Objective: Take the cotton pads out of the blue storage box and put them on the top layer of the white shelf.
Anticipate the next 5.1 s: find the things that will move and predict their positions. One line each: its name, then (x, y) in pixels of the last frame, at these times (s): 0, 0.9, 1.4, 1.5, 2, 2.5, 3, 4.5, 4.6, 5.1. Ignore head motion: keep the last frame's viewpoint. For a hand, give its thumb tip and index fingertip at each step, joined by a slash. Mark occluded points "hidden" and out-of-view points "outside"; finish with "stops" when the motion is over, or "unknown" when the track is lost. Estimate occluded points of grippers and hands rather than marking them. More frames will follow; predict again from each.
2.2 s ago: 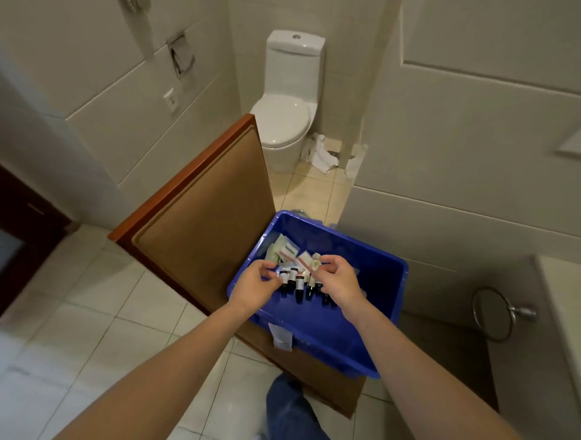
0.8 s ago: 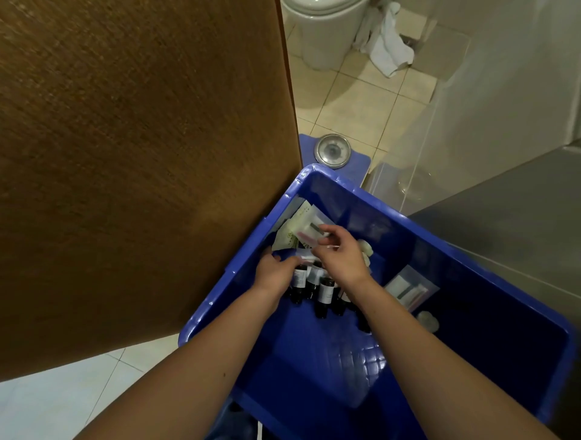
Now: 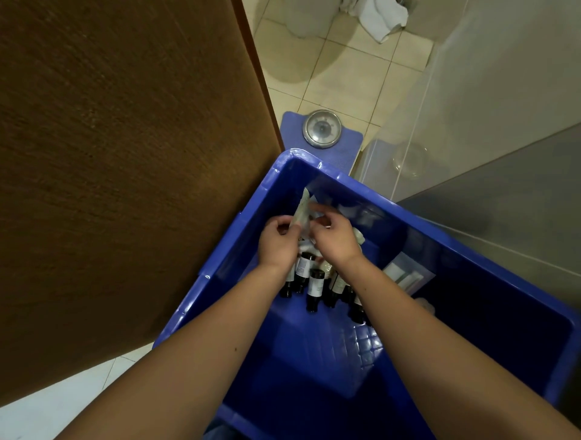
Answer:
stack of pale yellow cotton pad packets: (300, 214) (302, 263) (388, 346) (420, 378) hidden hidden hidden hidden hidden hidden
clear care kit packet with pink strip: (317, 218) (322, 232) stops
left hand: (298, 222)/(297, 219) (284, 243)/(287, 247) (366, 281)/(354, 263) (396, 296)/(372, 260) outside unknown
right hand: (315, 223)/(308, 205) (306, 268)/(315, 264) (381, 342)/(399, 337) (407, 372)/(421, 360) outside unknown

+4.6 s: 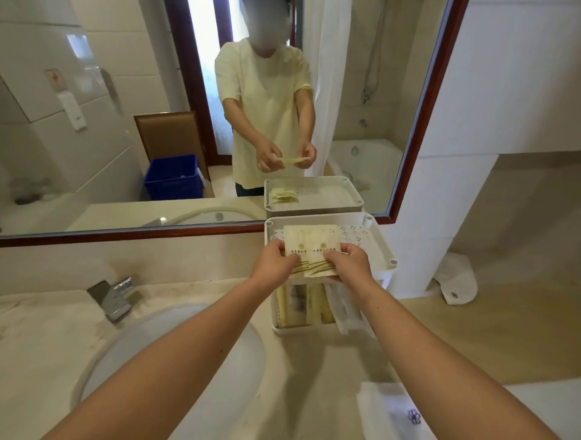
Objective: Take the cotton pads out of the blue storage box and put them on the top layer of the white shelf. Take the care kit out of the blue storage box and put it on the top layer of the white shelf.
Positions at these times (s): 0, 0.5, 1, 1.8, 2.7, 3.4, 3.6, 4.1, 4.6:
left hand: (300, 256)/(296, 248) (302, 254)/(289, 239) (305, 260)/(293, 251) (245, 269)/(235, 255) outside unknown
right hand: (324, 252)/(327, 247) (323, 249)/(325, 246) (320, 259)/(327, 247) (263, 251)/(261, 234) outside unknown

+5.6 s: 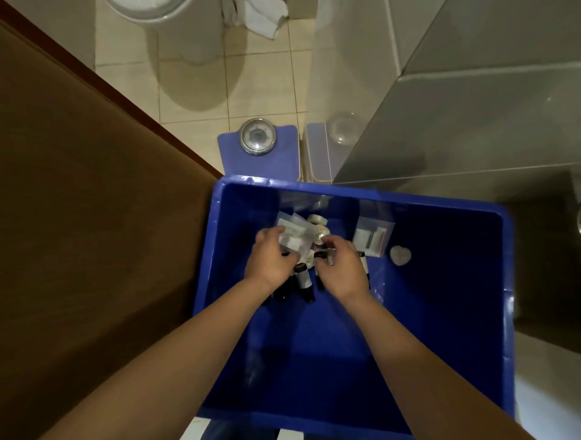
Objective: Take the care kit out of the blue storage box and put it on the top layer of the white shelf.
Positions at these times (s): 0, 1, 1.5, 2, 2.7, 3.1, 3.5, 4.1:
clear care kit packet with pink strip: (295, 235) (302, 251) (317, 254) (319, 253) (342, 270) (417, 304) (574, 292) outside
clear care kit packet with pink strip: hidden (299, 227) (298, 227) (301, 227) (309, 251) (369, 277) outside hidden
left hand: (297, 252)/(283, 227) (307, 255)/(311, 248) (281, 246)/(294, 228) (292, 234)/(298, 228) (292, 254)/(298, 240) (339, 284)/(339, 267) (556, 320)/outside unknown
right hand: (318, 258)/(322, 238) (317, 230)/(322, 231) (323, 256)/(332, 236) (326, 254)/(333, 239) (358, 280)/(359, 255) (450, 331)/(456, 297) outside unknown

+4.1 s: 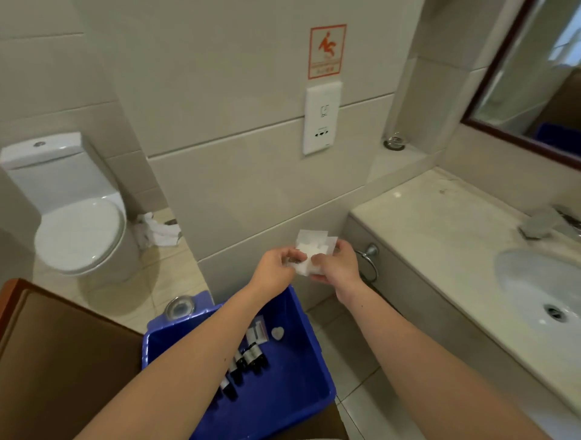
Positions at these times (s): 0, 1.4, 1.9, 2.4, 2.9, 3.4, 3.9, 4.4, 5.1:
clear care kit packet with pink strip: (315, 254) outside outside outside outside outside outside outside outside
clear care kit packet with pink strip: (307, 247) outside outside outside outside outside outside outside outside
left hand: (292, 271)/(304, 261) outside outside outside outside outside outside outside outside
right hand: (311, 259)/(323, 241) outside outside outside outside outside outside outside outside

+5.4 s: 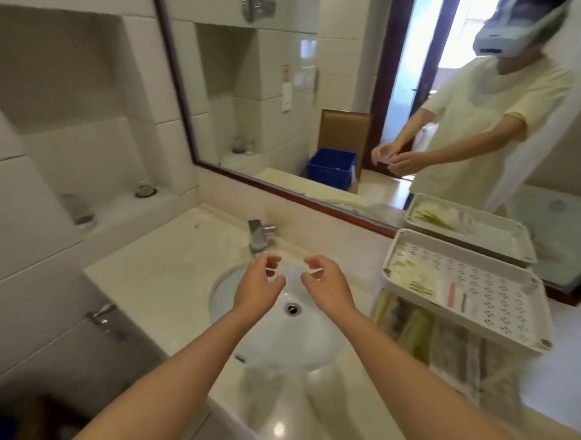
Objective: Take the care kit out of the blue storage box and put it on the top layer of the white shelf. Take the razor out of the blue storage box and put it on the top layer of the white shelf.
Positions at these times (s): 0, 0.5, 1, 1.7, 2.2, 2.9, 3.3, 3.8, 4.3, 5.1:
left hand: (283, 275)/(280, 259) (49, 403)/(48, 377) outside outside outside outside outside outside outside outside
right hand: (304, 273)/(305, 258) (86, 392)/(99, 358) outside outside outside outside outside outside outside outside

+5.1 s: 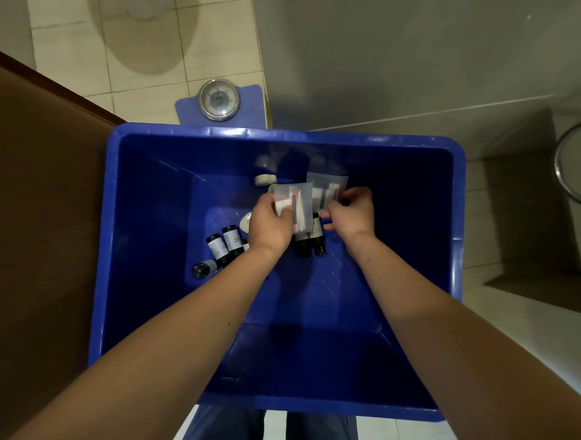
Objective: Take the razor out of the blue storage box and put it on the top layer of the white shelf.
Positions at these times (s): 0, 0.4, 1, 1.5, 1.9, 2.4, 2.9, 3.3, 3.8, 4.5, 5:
clear packet with white pads and gray strip: (293, 207) (294, 213) (294, 239) (371, 260) outside hidden hidden hidden hidden hidden hidden
clear packet with white pads and gray strip: (326, 191) (327, 199) (367, 233) (493, 298) hidden hidden hidden hidden hidden hidden hidden
left hand: (286, 204)/(285, 199) (286, 210)/(285, 203) (281, 239)/(278, 227) (374, 266)/(337, 222) unknown
right hand: (333, 205)/(338, 197) (329, 208)/(329, 210) (380, 235)/(376, 222) (511, 326)/(512, 293) unknown

